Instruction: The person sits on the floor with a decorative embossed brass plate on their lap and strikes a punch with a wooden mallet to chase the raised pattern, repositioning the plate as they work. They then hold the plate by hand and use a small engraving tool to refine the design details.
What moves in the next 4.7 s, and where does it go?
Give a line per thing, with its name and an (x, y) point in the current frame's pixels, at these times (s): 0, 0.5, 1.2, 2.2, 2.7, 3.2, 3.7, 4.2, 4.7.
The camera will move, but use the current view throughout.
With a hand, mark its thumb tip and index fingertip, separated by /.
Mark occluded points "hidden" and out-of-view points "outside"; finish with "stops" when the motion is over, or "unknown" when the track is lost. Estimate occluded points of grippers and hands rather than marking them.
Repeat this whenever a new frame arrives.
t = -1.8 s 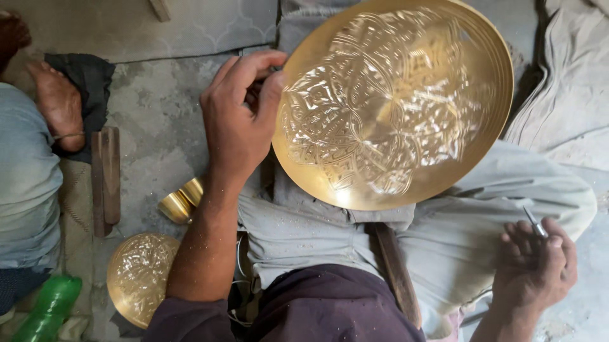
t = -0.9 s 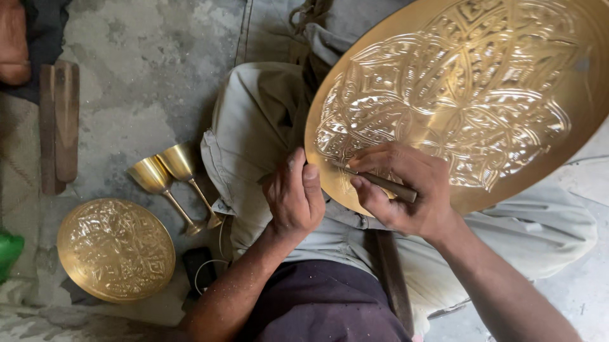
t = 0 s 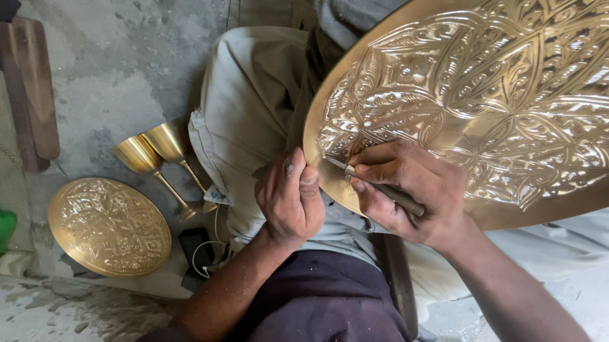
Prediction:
large embossed brass plate: (485, 103) (482, 100) (470, 98) (462, 97) (455, 103) (449, 105) (463, 109) (457, 112) (456, 114)
small metal engraving tool: (377, 185) (379, 188) (377, 192) (382, 197) (389, 202) (392, 204) (387, 195) (373, 191) (376, 192)
right hand: (357, 185)/(366, 174) (357, 189)/(366, 177) (358, 198)/(366, 183) (360, 213)/(372, 192) (363, 213)/(374, 201) (374, 217)/(385, 208) (366, 193)/(374, 185) (353, 185)/(363, 179) (356, 190)/(367, 182)

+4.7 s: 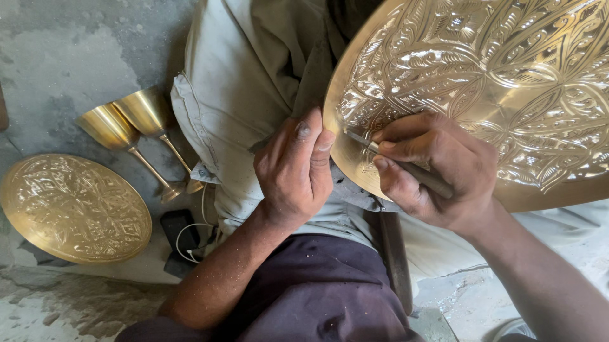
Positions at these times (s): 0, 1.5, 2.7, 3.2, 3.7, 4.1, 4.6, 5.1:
large embossed brass plate: (504, 72) (504, 73) (544, 81) (603, 139) (571, 124) (543, 105) (547, 89) (550, 79)
small metal engraving tool: (401, 162) (409, 172) hidden outside (604, 212) outside outside (419, 148)
left hand: (329, 132)/(323, 109) (329, 133)/(320, 109) (320, 133)/(320, 105) outside outside (426, 4)/outside (337, 132)/(329, 83) (332, 128)/(338, 98)
right hand: (378, 161)/(391, 151) (382, 184)/(397, 166) unknown

